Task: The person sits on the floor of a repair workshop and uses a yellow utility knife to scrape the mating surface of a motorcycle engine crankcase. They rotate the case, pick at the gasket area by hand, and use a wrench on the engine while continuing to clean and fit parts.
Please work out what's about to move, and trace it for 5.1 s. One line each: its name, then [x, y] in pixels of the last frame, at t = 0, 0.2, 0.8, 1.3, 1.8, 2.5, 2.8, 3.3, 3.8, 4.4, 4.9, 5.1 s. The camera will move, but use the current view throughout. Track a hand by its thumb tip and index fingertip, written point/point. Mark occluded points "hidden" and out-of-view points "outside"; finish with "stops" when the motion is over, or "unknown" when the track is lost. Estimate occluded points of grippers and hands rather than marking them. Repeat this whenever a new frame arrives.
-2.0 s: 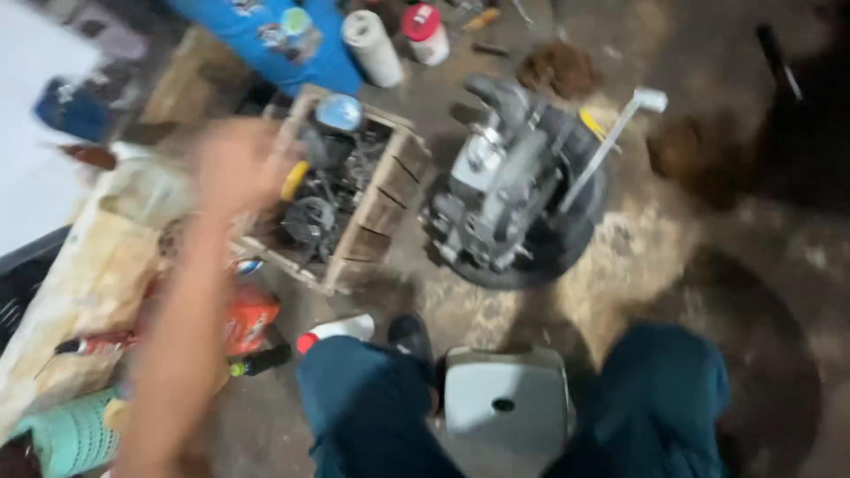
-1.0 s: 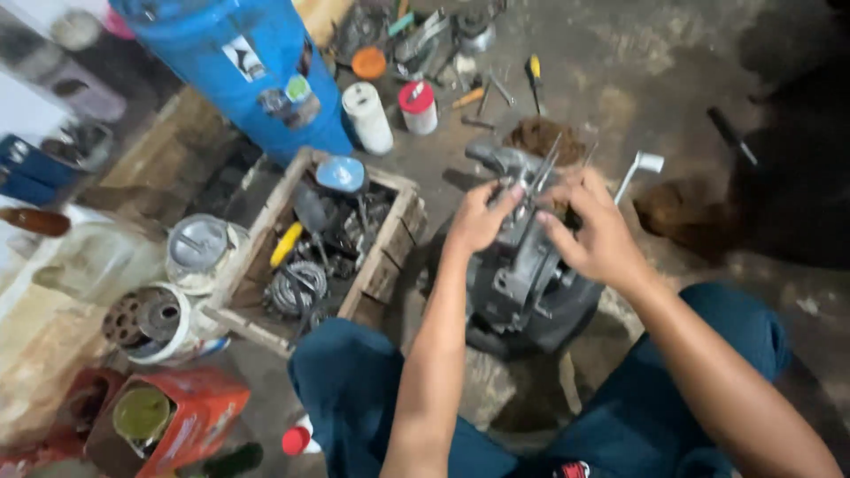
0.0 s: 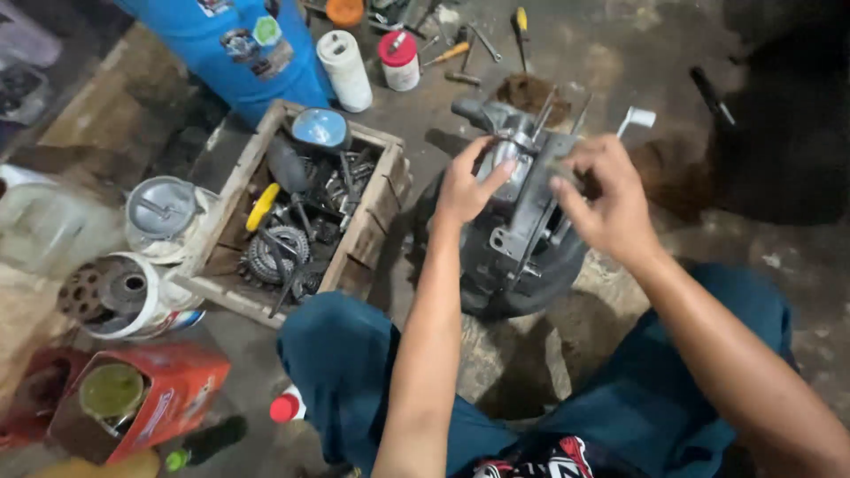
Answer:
left hand: [510, 169]/[501, 147] [512, 172]/[498, 144] [516, 170]/[500, 149] [516, 171]/[501, 149] [519, 172]/[504, 151] [522, 172]/[506, 151] [521, 172]/[504, 150] [520, 172]/[504, 151] [521, 173]/[504, 152] [525, 175]/[508, 155] stops
right hand: [555, 192]/[566, 180] [528, 270]/[527, 254] [518, 270]/[513, 246] [529, 285]/[512, 245] [534, 292]/[517, 249] [535, 291]/[520, 248] [540, 294]/[522, 247] [541, 293]/[523, 247] [542, 292]/[522, 246] [546, 293]/[524, 246] [545, 292]/[526, 246] [539, 288]/[523, 245]

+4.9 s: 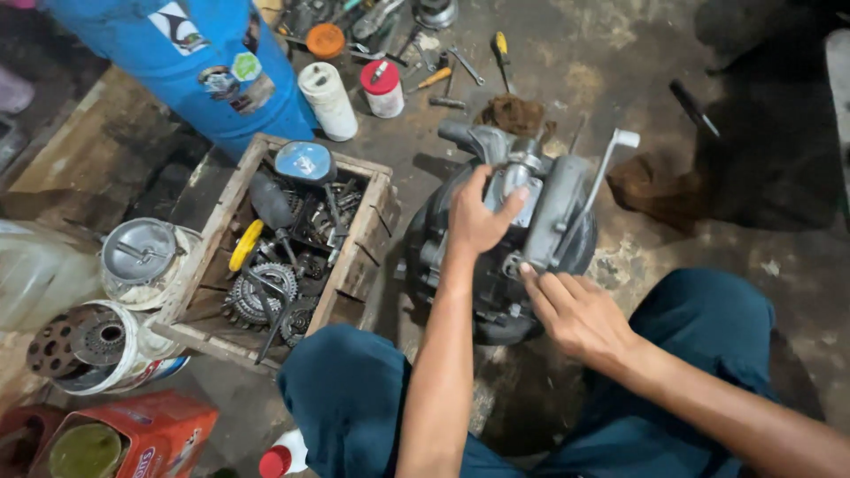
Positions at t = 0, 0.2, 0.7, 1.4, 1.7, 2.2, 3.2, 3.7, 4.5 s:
grey motorcycle engine crankcase: [515, 222] [515, 222] [512, 222] [511, 233] [508, 229] [504, 233] [492, 235] stops
small flat scraper blade: hidden hidden [514, 316] [617, 274] [608, 274] [548, 290] hidden hidden hidden
left hand: [525, 192]/[505, 171] [526, 191]/[504, 170] [519, 191]/[499, 169] [518, 271]/[504, 249] [491, 256]/[505, 245] [486, 259]/[503, 243] [537, 287]/[500, 250] stops
right hand: [552, 316]/[530, 267] [546, 311]/[526, 267] [543, 356]/[519, 320] [624, 289]/[614, 265] [616, 294]/[607, 269] [564, 311]/[559, 288] [539, 307]/[515, 280] [539, 310]/[517, 279] [537, 314]/[523, 291]

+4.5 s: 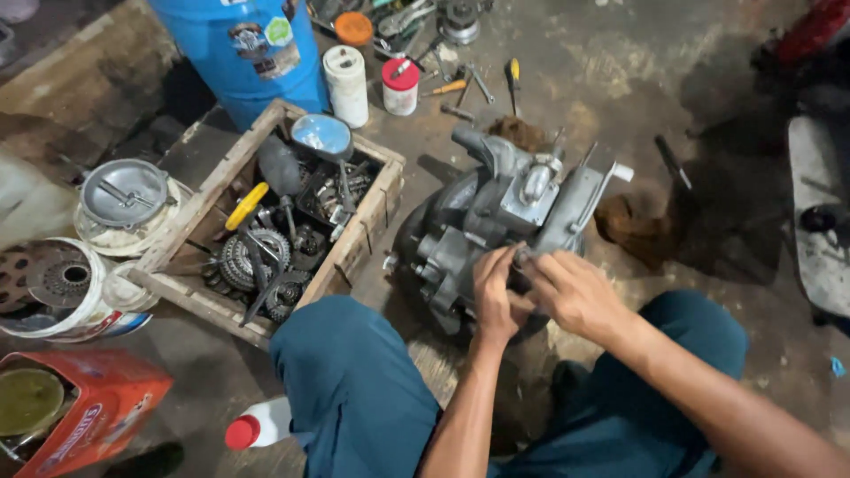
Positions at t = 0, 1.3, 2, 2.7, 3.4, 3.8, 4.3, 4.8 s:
right hand: [542, 306]/[532, 282] [548, 304]/[532, 274] [558, 303]/[540, 272] [559, 299]/[541, 270] [557, 297]/[537, 268] [554, 294]/[536, 264] [551, 296]/[534, 264] [545, 293]/[530, 261]

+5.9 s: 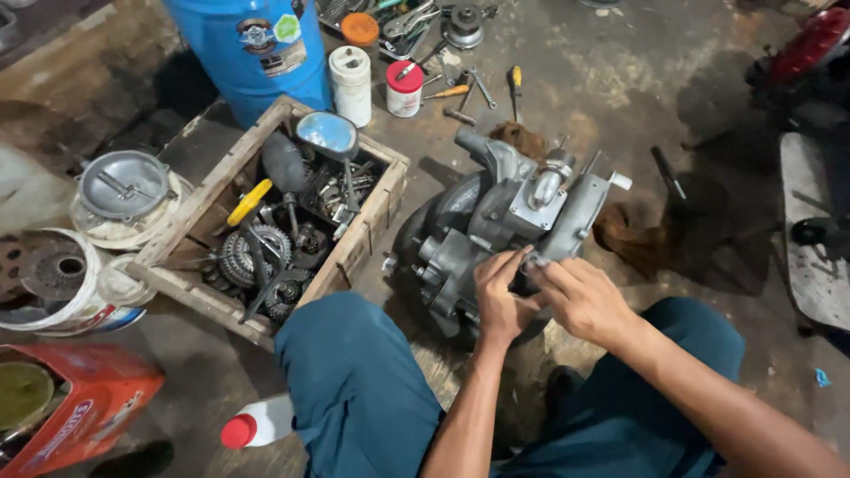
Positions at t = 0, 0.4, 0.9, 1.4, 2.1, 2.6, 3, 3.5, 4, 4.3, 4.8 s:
small flat scraper blade: hidden hidden hidden hidden hidden [653, 239] [680, 221] [687, 219] [682, 222] [617, 246] hidden
left hand: [558, 285]/[530, 245] [555, 283]/[531, 244] [546, 282]/[531, 244] [544, 288]/[527, 246] [546, 284]/[524, 247] [520, 254]/[510, 250] [536, 268]/[519, 254] [501, 250]/[505, 245] [475, 253]/[477, 234] [505, 269]/[506, 248] [538, 287]/[515, 244]
right hand: [554, 305]/[540, 275] [560, 298]/[545, 273] [561, 299]/[550, 270] [560, 304]/[552, 280] [589, 291]/[576, 274] [655, 247]/[650, 234] [685, 235]/[676, 223] [693, 231]/[684, 219] [687, 232]/[677, 221] [624, 259]/[620, 244] [554, 306]/[547, 288]

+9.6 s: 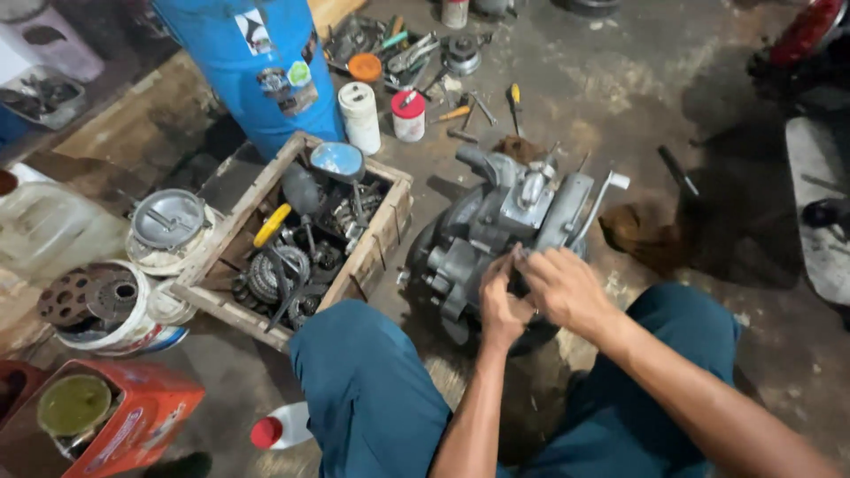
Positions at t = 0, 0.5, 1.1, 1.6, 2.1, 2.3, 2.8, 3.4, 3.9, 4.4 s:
left hand: [544, 290]/[518, 248] [543, 289]/[519, 249] [548, 285]/[518, 244] [546, 285]/[519, 245] [545, 287]/[519, 246] [546, 283]/[519, 245] [545, 284]/[519, 244] [536, 280]/[516, 242] [545, 286]/[504, 238] [544, 283]/[501, 238]
right hand: [536, 297]/[523, 266] [534, 293]/[522, 267] [539, 293]/[531, 270] [540, 292]/[529, 265] [540, 288]/[531, 260] [539, 289]/[532, 264] [548, 296]/[534, 270] [544, 304]/[530, 282] [549, 310]/[533, 286] [554, 307]/[538, 281]

